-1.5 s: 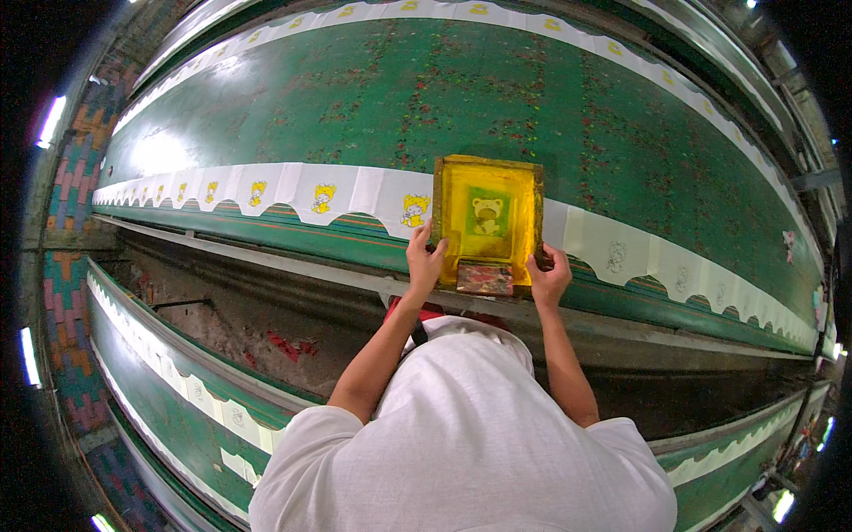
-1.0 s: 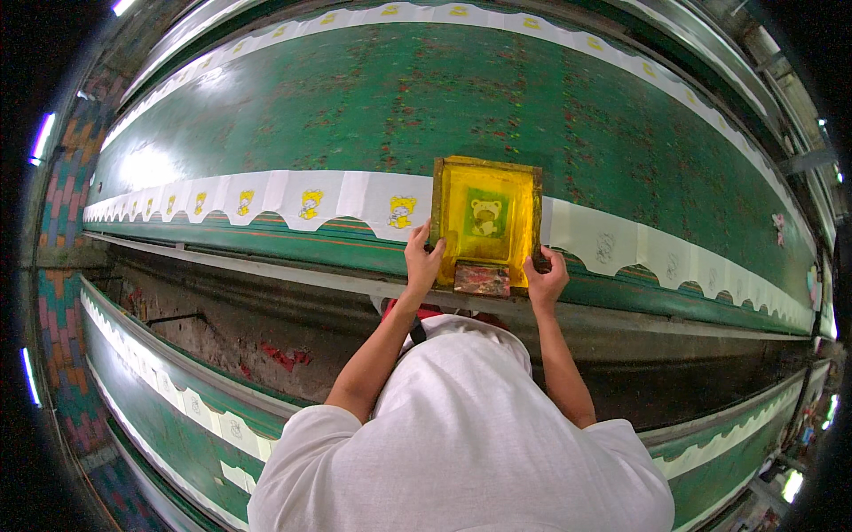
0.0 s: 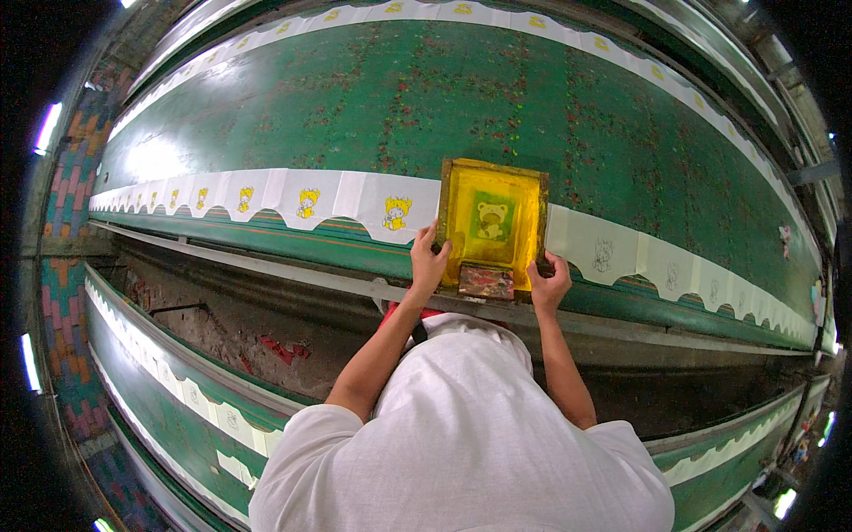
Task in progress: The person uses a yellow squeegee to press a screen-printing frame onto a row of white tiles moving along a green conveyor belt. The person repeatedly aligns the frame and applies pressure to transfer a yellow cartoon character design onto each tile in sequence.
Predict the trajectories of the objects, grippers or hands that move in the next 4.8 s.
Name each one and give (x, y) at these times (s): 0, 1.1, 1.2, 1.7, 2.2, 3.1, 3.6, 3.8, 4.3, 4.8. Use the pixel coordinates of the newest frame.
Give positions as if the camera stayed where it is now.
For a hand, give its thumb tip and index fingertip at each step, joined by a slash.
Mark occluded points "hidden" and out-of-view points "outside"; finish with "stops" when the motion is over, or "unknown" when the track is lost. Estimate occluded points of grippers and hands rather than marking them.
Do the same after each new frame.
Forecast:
small paint-stained squeegee: (486, 282) (486, 286) (486, 286) (487, 286) (486, 284) (535, 241) (541, 218) (540, 220) (533, 233) (536, 223)
left hand: (449, 242)/(436, 217) (454, 245)/(443, 222) (453, 245)/(441, 220) (453, 246)/(443, 219) (454, 236)/(447, 209) (472, 238)/(459, 209) (471, 238)/(458, 209) (465, 239)/(458, 209) (455, 243)/(454, 210) (454, 246)/(454, 210)
right hand: (531, 261)/(546, 253) (531, 268)/(544, 261) (531, 268)/(543, 261) (528, 272)/(543, 263) (487, 305)/(487, 279) (528, 244)/(540, 246) (532, 225)/(548, 218) (532, 226)/(548, 220) (528, 231)/(542, 240) (530, 227)/(542, 225)

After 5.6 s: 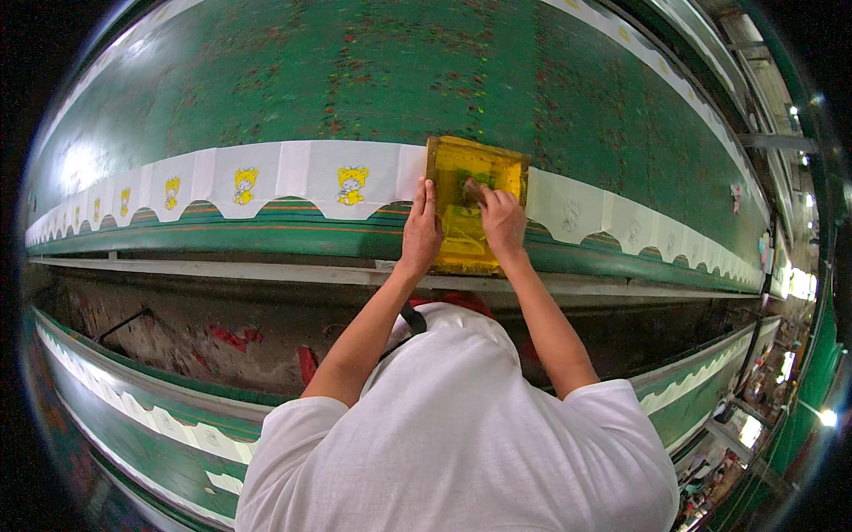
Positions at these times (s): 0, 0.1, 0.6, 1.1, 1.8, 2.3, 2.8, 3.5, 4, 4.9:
wooden screen-printing frame with yellow ink: (475, 203) (475, 203) (474, 204) (474, 203) (476, 203) (476, 204) (473, 205) (472, 204) (473, 203) (558, 218)
small paint-stained squeegee: (478, 194) (476, 205) (474, 251) (474, 256) (479, 176) (480, 176) (474, 248) (474, 255) (473, 257) (557, 266)
left hand: (430, 218)/(427, 178) (430, 217)/(427, 178) (429, 215)/(426, 177) (430, 213)/(427, 177) (430, 215)/(427, 178) (430, 214)/(427, 178) (430, 212)/(427, 177) (435, 208)/(421, 172) (433, 214)/(423, 175) (525, 227)/(526, 194)
right hand: (485, 202)/(487, 189) (483, 213)/(479, 197) (482, 260)/(469, 245) (478, 260)/(468, 248) (490, 182)/(479, 171) (487, 182)/(477, 171) (480, 253)/(470, 242) (505, 220)/(525, 215) (510, 225)/(526, 222) (581, 244)/(590, 236)

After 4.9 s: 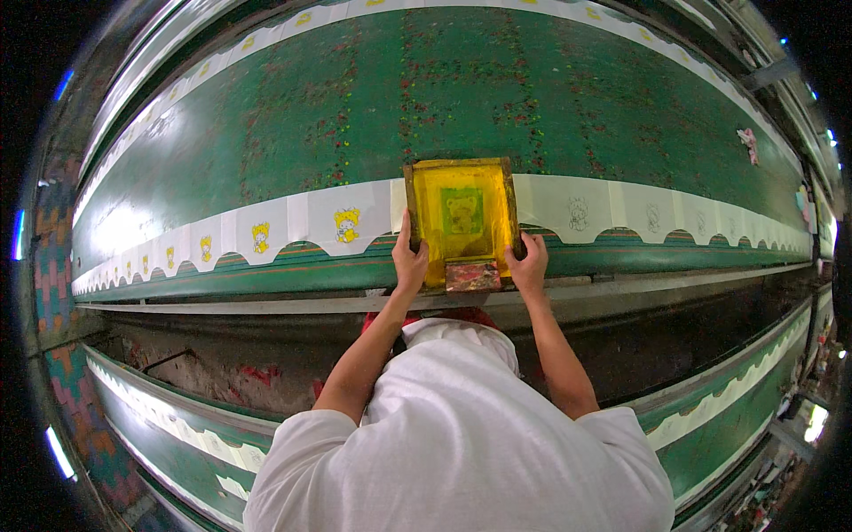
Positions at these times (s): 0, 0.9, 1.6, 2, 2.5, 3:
right hand: (507, 245)/(521, 233) (506, 247)/(520, 235) (507, 248)/(518, 234) (504, 248)/(518, 233) (465, 290)/(458, 266) (475, 271)/(474, 255)

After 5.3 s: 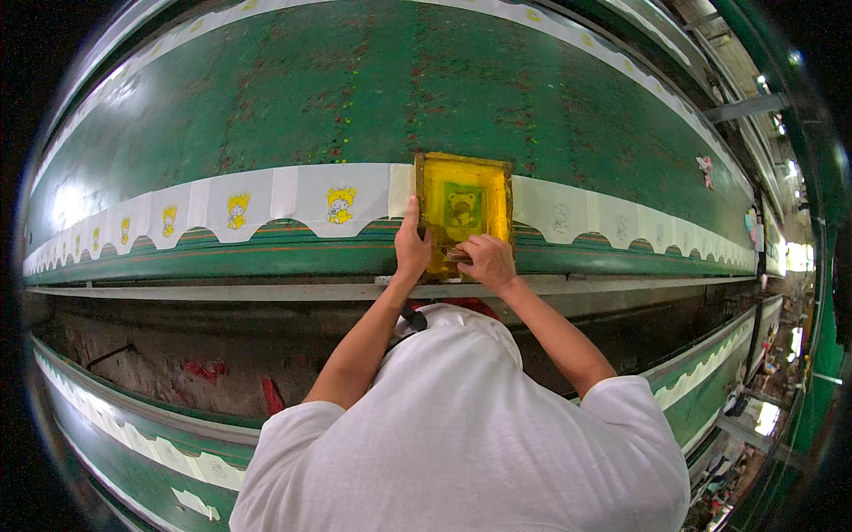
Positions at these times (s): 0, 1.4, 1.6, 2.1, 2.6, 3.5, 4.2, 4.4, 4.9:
wooden screen-printing frame with yellow ink: (463, 214) (481, 212) (520, 214) (548, 217) (548, 223) (549, 224) (545, 224) (546, 225) (553, 225)
small paint-stained squeegee: (467, 257) (487, 265) (526, 265) (553, 266) (553, 271) (555, 271) (551, 270) (559, 269) (557, 259)
left hand: (429, 230)/(412, 195) (444, 227)/(433, 191) (485, 226)/(476, 190) (521, 229)/(517, 194) (518, 234)/(519, 200) (518, 238)/(517, 203) (515, 236)/(511, 203) (515, 235)/(511, 202) (528, 227)/(514, 204)
right hand: (462, 263)/(463, 250) (516, 232)/(532, 226) (553, 233)/(565, 229) (572, 235)/(583, 233) (570, 242)/(581, 237) (572, 243)/(582, 239) (569, 244)/(579, 237) (569, 258)/(586, 236) (560, 267)/(558, 253)

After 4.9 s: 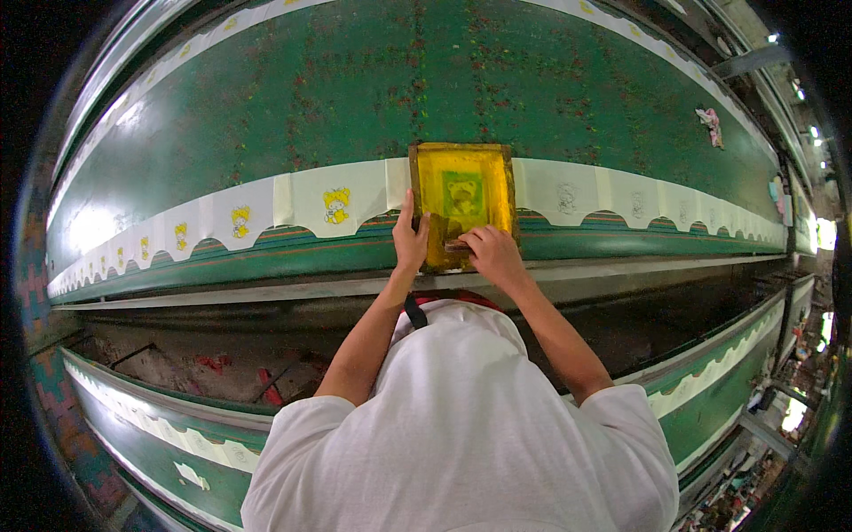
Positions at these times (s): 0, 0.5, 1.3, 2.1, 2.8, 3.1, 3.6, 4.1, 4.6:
small paint-stained squeegee: (467, 246) (515, 217) (464, 194) (472, 233) (461, 221) (452, 217) (461, 231) (485, 243) (469, 220)
right hand: (473, 254)/(467, 239) (506, 223)/(523, 221) (464, 201)/(464, 189) (484, 241)/(470, 231) (462, 228)/(472, 218) (445, 228)/(463, 224) (461, 238)/(463, 225) (496, 244)/(483, 241) (485, 228)/(472, 219)

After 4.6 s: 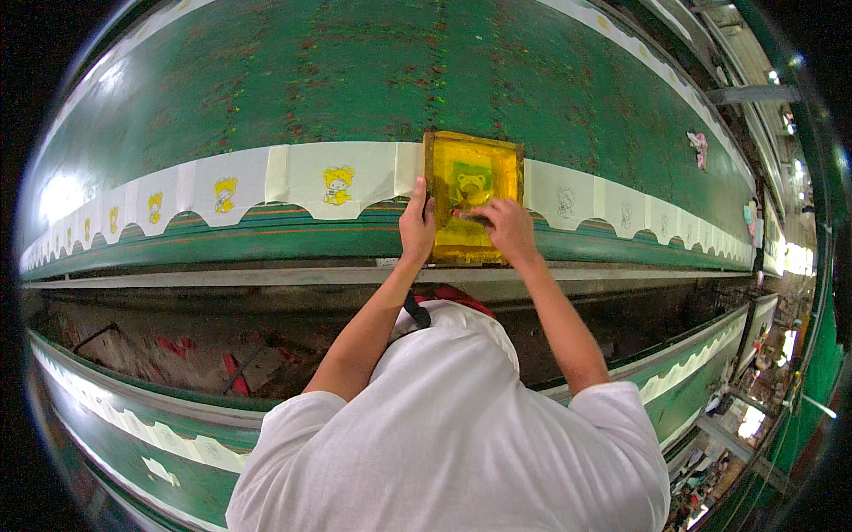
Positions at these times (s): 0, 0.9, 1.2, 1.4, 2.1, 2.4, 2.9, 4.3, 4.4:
small paint-stained squeegee: (474, 214) (478, 212) (474, 174) (488, 166) (491, 168) (479, 160) (469, 223) (470, 253) (480, 252)
right hand: (489, 224)/(477, 213) (487, 214)/(479, 204) (483, 175)/(477, 167) (488, 174)/(492, 161) (491, 179)/(497, 168) (482, 166)/(484, 154) (476, 228)/(465, 220) (511, 222)/(524, 212) (521, 221)/(534, 211)

